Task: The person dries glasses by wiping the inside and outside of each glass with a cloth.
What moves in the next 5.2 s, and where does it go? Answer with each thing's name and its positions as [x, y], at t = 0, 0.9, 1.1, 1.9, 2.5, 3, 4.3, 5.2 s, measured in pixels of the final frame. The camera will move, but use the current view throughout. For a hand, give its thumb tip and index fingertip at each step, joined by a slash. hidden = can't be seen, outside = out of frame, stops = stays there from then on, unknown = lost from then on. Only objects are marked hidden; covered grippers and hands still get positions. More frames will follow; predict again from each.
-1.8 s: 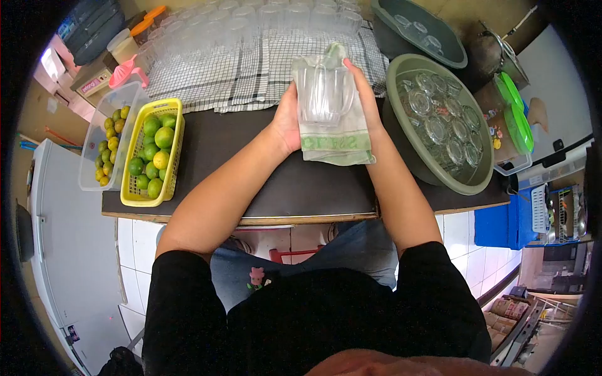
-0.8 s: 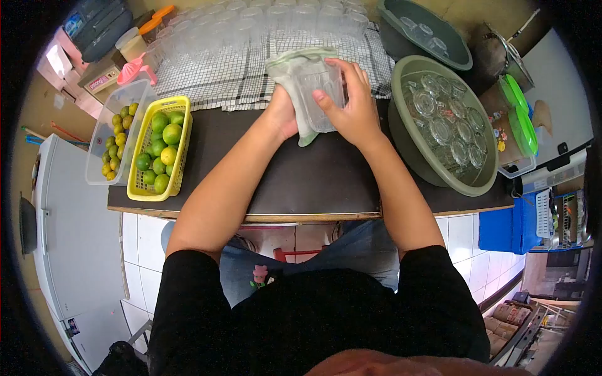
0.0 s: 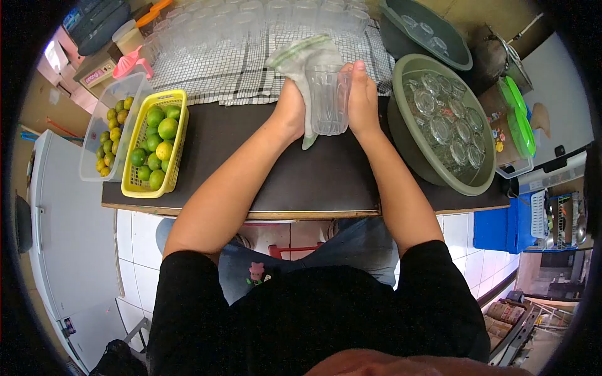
clear glass mug with handle: [330, 102] [328, 99] [333, 101] [317, 94] [317, 92] [312, 76] [337, 81] [324, 87]
white cloth with green stripes: [301, 70] [302, 83] [306, 85] [300, 72] [289, 73] [292, 75] [311, 89] [302, 107]
left hand: [302, 56]/[334, 62] [302, 65]/[329, 69] [305, 68]/[332, 68] [280, 49]/[321, 52] [285, 63]/[311, 63] [286, 70]/[302, 64] [292, 62]/[326, 57] [302, 62]/[321, 66]
right hand: [357, 63]/[338, 85] [357, 59]/[348, 87] [363, 61]/[352, 86] [339, 67]/[343, 86] [336, 71]/[342, 92] [319, 81]/[333, 93] [332, 62]/[349, 50] [304, 103]/[344, 57]

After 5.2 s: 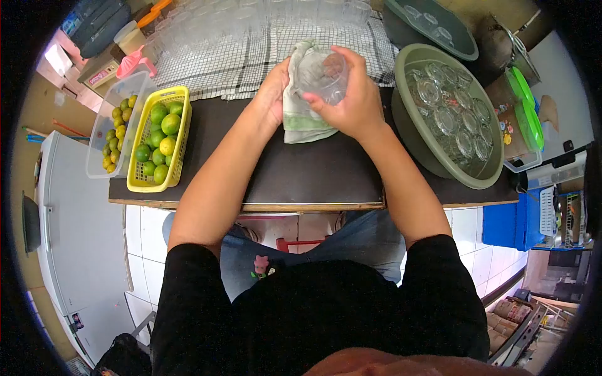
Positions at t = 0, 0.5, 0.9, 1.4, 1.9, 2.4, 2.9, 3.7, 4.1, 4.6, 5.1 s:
clear glass mug with handle: [325, 78] [325, 87] [295, 116] [295, 116] [295, 116] [295, 116] [295, 116] [290, 118] [303, 51] [301, 58] [299, 69]
white cloth with green stripes: [303, 99] [280, 55] [272, 54] [293, 53] [308, 71] [312, 68] [307, 68] [306, 97] [342, 74] [336, 71] [333, 104]
left hand: [301, 54]/[321, 58] [248, 34]/[275, 25] [234, 39]/[262, 31] [255, 34]/[279, 29] [274, 54]/[277, 57] [287, 57]/[265, 26] [307, 64]/[307, 49] [291, 80]/[300, 77] [290, 45]/[300, 45] [296, 46]/[304, 56] [300, 58]/[300, 66]
right hand: [302, 94]/[341, 46] [306, 89]/[335, 50] [314, 79]/[304, 73] [311, 66]/[308, 60] [337, 62]/[327, 57] [342, 64]/[363, 47] [307, 83]/[319, 41] [318, 111]/[314, 104] [341, 63]/[333, 58] [332, 66]/[344, 52] [323, 88]/[317, 68]

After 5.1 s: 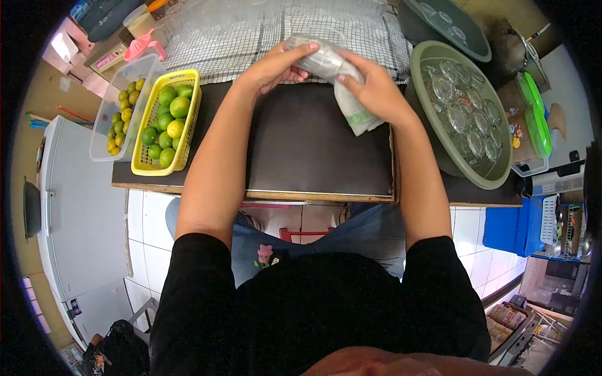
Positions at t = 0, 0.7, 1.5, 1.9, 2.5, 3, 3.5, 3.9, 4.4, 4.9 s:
clear glass mug with handle: [315, 56] [306, 50] [329, 57] [313, 73] [330, 69] [325, 64] [333, 69] [315, 67] [325, 73] [330, 59]
white cloth with green stripes: [348, 94] [330, 59] [337, 66] [317, 75] [339, 80] [326, 66] [343, 80] [320, 70] [336, 84] [335, 63]
left hand: [317, 46]/[315, 54] [276, 22]/[304, 46] [333, 55]/[327, 42] [292, 25]/[317, 55] [335, 74]/[330, 50] [294, 23]/[320, 49] [306, 44]/[318, 40] [297, 25]/[320, 44] [301, 32]/[314, 49] [323, 36]/[322, 43]
right hand: [338, 77]/[334, 58] [343, 82]/[340, 37] [342, 70]/[336, 59] [329, 82]/[321, 62] [339, 72]/[333, 67] [342, 75]/[337, 57] [341, 76]/[332, 70] [337, 77]/[338, 60] [334, 75]/[328, 71] [344, 71]/[347, 55]

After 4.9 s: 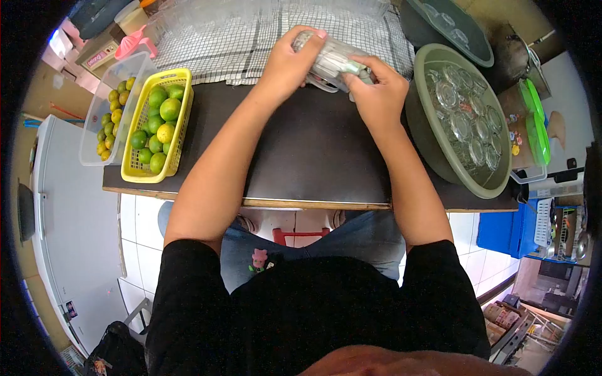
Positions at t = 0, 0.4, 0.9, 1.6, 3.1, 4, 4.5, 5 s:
clear glass mug with handle: [331, 61] [337, 63] [327, 60] [228, 16] [290, 11] hidden hidden hidden
white cloth with green stripes: [335, 64] [345, 77] [334, 66] [325, 77] [312, 124] stops
left hand: [325, 36]/[323, 43] [337, 56]/[325, 30] [303, 26]/[313, 34] [198, 12]/[224, 5] [317, 76]/[300, 47] stops
right hand: [345, 74]/[349, 57] [349, 69]/[338, 68] [337, 75]/[338, 61] [349, 75]/[331, 74] [281, 17]/outside [431, 13]/[444, 2] [420, 19]/[426, 2] [427, 15]/[433, 9]

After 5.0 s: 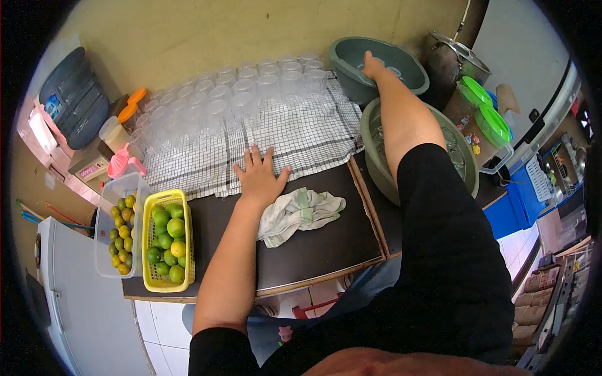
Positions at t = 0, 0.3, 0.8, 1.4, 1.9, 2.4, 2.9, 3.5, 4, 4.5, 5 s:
white cloth with green stripes: [298, 213] [298, 213] [298, 213] [283, 206] [300, 176] [309, 155] [339, 152] [320, 201] [296, 196] [282, 183] [277, 177]
clear glass mug with handle: [364, 68] [368, 38] [276, 144] [230, 149] [238, 149] [287, 168] [320, 169] [319, 172] [300, 169] [296, 182] [292, 180]
right hand: [361, 69]/[363, 60] [375, 24]/[377, 28] [301, 142]/[297, 133] [286, 188]/[283, 185] [313, 143]/[301, 150] [317, 152]/[309, 129] [336, 137]/[308, 132] [346, 146]/[307, 140] [316, 147]/[332, 120] [292, 179]/[296, 143] [288, 177]/[289, 137]

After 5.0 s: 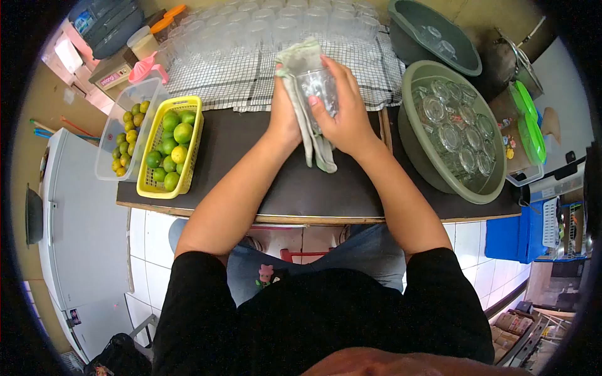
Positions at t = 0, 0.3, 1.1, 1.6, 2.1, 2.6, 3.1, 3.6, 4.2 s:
white cloth with green stripes: [303, 103] [301, 94] [321, 111] [325, 109] [298, 101] [311, 99] [296, 96] stops
clear glass mug with handle: [317, 96] [319, 96] [342, 109] [339, 87] [325, 86] [334, 78] [328, 91] [327, 92] [324, 107]
left hand: [277, 63]/[316, 58] [287, 64]/[318, 59] [311, 70]/[349, 75] [286, 67]/[326, 62] [290, 66]/[322, 62] [296, 75]/[322, 75] [279, 71]/[306, 57] [310, 75]/[334, 71] [294, 62]/[333, 66]
right hand: [314, 99]/[326, 58] [314, 107]/[321, 63] [378, 68]/[351, 84] [363, 68]/[359, 72] [315, 100]/[341, 66] [323, 89]/[361, 57] [328, 99]/[353, 65] [304, 114]/[346, 63] [320, 93]/[333, 73]

